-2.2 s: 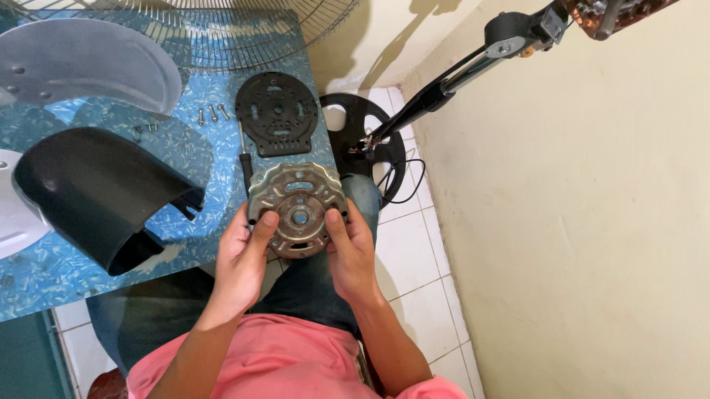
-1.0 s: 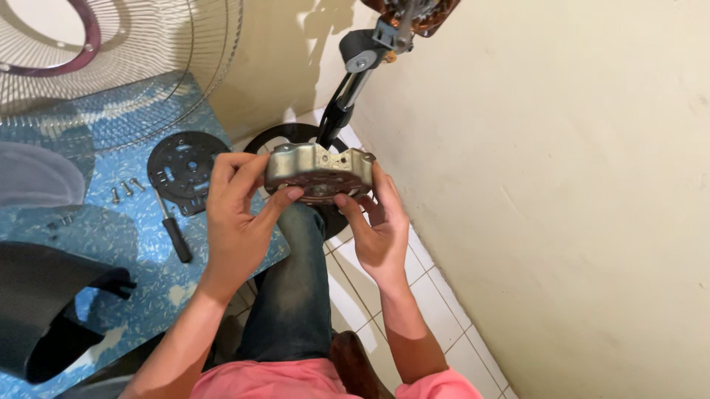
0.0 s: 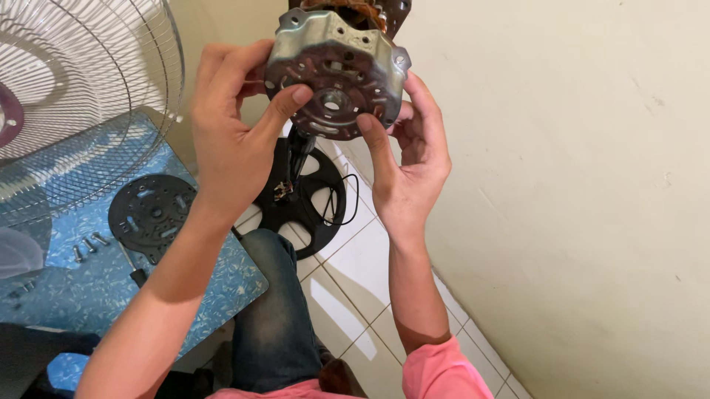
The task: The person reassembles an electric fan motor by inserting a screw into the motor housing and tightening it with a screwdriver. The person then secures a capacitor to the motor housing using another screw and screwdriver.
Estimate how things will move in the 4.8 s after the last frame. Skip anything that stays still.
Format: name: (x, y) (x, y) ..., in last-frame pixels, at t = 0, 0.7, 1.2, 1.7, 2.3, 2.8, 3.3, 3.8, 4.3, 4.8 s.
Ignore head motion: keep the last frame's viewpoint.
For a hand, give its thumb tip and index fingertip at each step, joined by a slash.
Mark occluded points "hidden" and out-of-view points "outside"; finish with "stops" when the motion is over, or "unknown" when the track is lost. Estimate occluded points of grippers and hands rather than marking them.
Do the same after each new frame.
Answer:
silver metal motor end cover: (335, 78) (347, 48) (353, 28) (346, 31) (347, 40) (344, 36) (345, 33) (350, 38) stops
left hand: (308, 88)/(281, 53) (320, 63)/(288, 21) (325, 49)/(283, 4) (324, 60)/outside (323, 84)/outside (317, 97)/outside (322, 104)/outside (324, 111)/(271, 2) (250, 188)/(198, 123) (149, 318)/(87, 284)
right hand: (362, 117)/(405, 79) (365, 97)/(407, 61) (369, 80)/(417, 45) (367, 81)/(416, 28) (378, 79)/(406, 29) (360, 88)/(403, 29) (335, 105)/(409, 31) (346, 108)/(388, 52) (325, 176)/(358, 133) (193, 290)/(192, 237)

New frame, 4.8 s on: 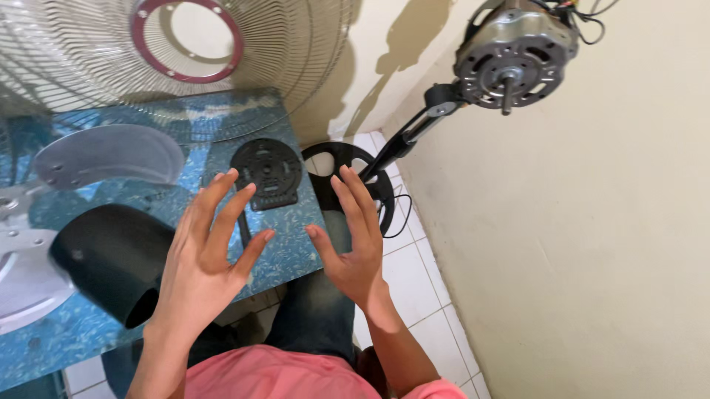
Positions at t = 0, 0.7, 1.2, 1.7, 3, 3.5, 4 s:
silver bolt: (213, 176) (213, 176) (213, 176) (213, 176) (224, 210) (249, 251) (276, 263)
small metal nut: hidden hidden hidden hidden (222, 213) (245, 252) (268, 259)
left hand: (271, 235)/(249, 187) (178, 293)/(152, 266) (184, 260)/(170, 232) (208, 223)/(200, 208) (212, 228)/(211, 207) (236, 266)/(236, 240) (266, 269)/(263, 254)
right hand: (309, 226)/(335, 180) (233, 275)/(230, 237) (238, 248)/(232, 224) (234, 209)/(233, 196) (240, 225)/(242, 213) (264, 263)/(267, 252) (284, 275)/(294, 261)

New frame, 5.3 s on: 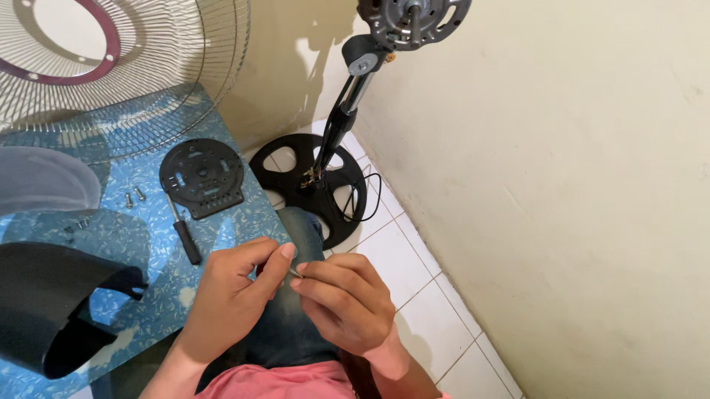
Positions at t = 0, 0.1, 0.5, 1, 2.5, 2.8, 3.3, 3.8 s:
silver bolt: (295, 273) (300, 269) (328, 249) (309, 248) (296, 255) (297, 255) (299, 257) (309, 255)
left hand: (289, 251)/(278, 275) (295, 249)/(284, 277) (313, 249)/(320, 243) (300, 255)/(292, 253) (290, 240)/(291, 260) (288, 236)/(292, 262) (291, 236)/(286, 274) (282, 232)/(272, 274)
right hand: (302, 281)/(301, 277) (308, 278)/(308, 274) (334, 258)/(342, 251) (316, 259)/(326, 247) (303, 264)/(306, 249) (306, 265)/(311, 253) (309, 264)/(313, 254) (314, 265)/(320, 259)

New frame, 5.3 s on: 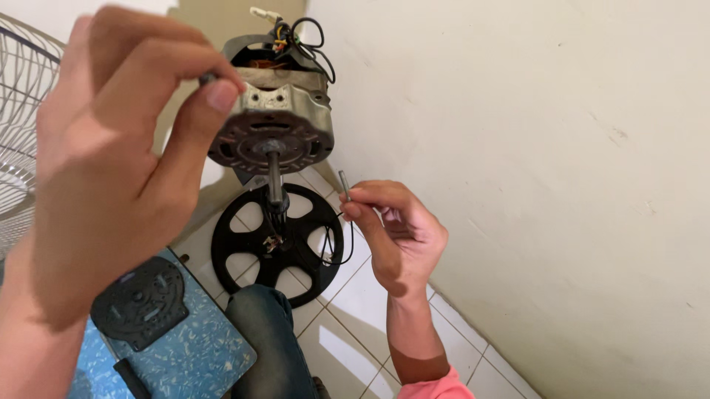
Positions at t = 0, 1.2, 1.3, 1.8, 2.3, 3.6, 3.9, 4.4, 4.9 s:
silver metal motor end cover: (272, 129) (270, 141) (270, 141) (270, 143) (269, 144) (275, 145) (269, 151) stops
fan motor body with copper windings: (277, 67) (292, 78) (291, 78) (290, 77) (288, 77) (274, 80) stops
silver bolt: (345, 186) (322, 114) (322, 113) (319, 110) (316, 108) (321, 98) hidden hidden hidden
small metal nut: (207, 79) hidden hidden hidden (306, 29) (293, 18) (292, 21) (295, 26) (286, 18)
left hand: (217, 87)/(211, 92) (311, 37)/(311, 38) (312, 39)/(311, 36) (311, 42)/(310, 39) (304, 42)/(310, 41) (301, 27)/(301, 31) (305, 36)/(302, 44) (306, 42)/(300, 46) (298, 30)/(295, 39)
right hand: (353, 206)/(358, 193) (329, 128)/(335, 118) (330, 129)/(335, 119) (320, 115)/(335, 108) (319, 118)/(330, 105) (326, 103)/(327, 97) (316, 113)/(323, 105) stops

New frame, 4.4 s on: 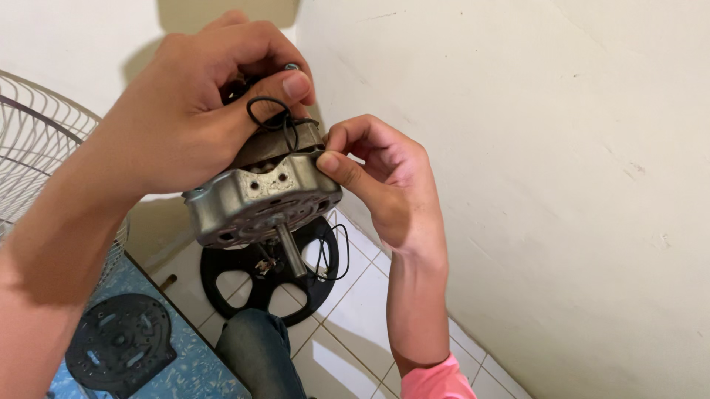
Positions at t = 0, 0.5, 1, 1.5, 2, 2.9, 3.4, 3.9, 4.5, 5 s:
silver metal motor end cover: (266, 202) (263, 199) (255, 204) (257, 187) (264, 192) (301, 220) (292, 204) (278, 191) stops
fan motor body with copper windings: (270, 135) (264, 132) (257, 137) (257, 122) (279, 133) (304, 145) (290, 132) (298, 145) stops
small metal nut: (291, 68) (279, 59) (281, 59) (184, 73) (257, 76) (333, 136) (361, 158) (349, 133) (340, 134) (322, 139)
left hand: (305, 88)/(297, 87) (294, 75)/(290, 79) (292, 81)/(293, 86) (208, 77)/(217, 88) (251, 96)/(264, 96) (317, 182)/(351, 148) (315, 189)/(332, 151) (300, 188)/(327, 114) (298, 183)/(310, 131) (305, 187)/(306, 130)
right hand: (319, 159)/(330, 150) (322, 156)/(330, 147) (318, 167)/(315, 103) (314, 160)/(318, 126) (303, 179)/(318, 149) (378, 165)/(352, 154) (377, 157)/(357, 155) (359, 136)/(349, 116) (343, 144)/(343, 126) (334, 146)/(328, 127)

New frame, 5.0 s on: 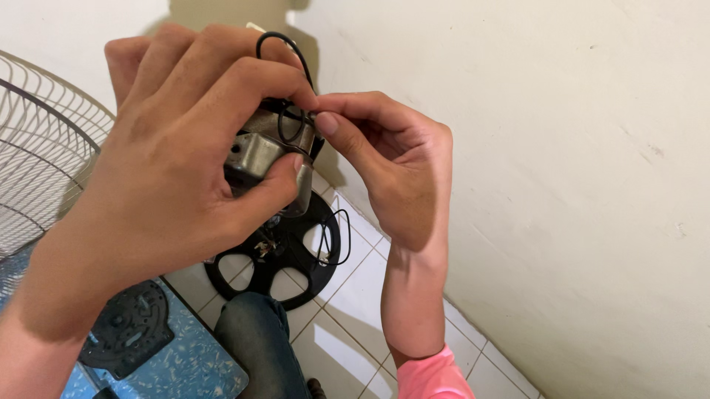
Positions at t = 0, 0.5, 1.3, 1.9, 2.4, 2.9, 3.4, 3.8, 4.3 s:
left hand: (295, 165)/(294, 101) (294, 169)/(293, 107) (298, 169)/(296, 111) (299, 167)/(295, 108) (294, 170)/(290, 107) (298, 166)/(294, 109) (289, 167)/(283, 110) (293, 166)/(288, 108) (267, 148)/(281, 116)
right hand: (327, 123)/(321, 102) (329, 124)/(315, 110) (314, 110)/(316, 119) (320, 116)/(322, 117) (320, 110)/(316, 116) (317, 112)/(317, 117) (318, 104)/(314, 117) (317, 117)/(311, 111) (324, 110)/(314, 114)

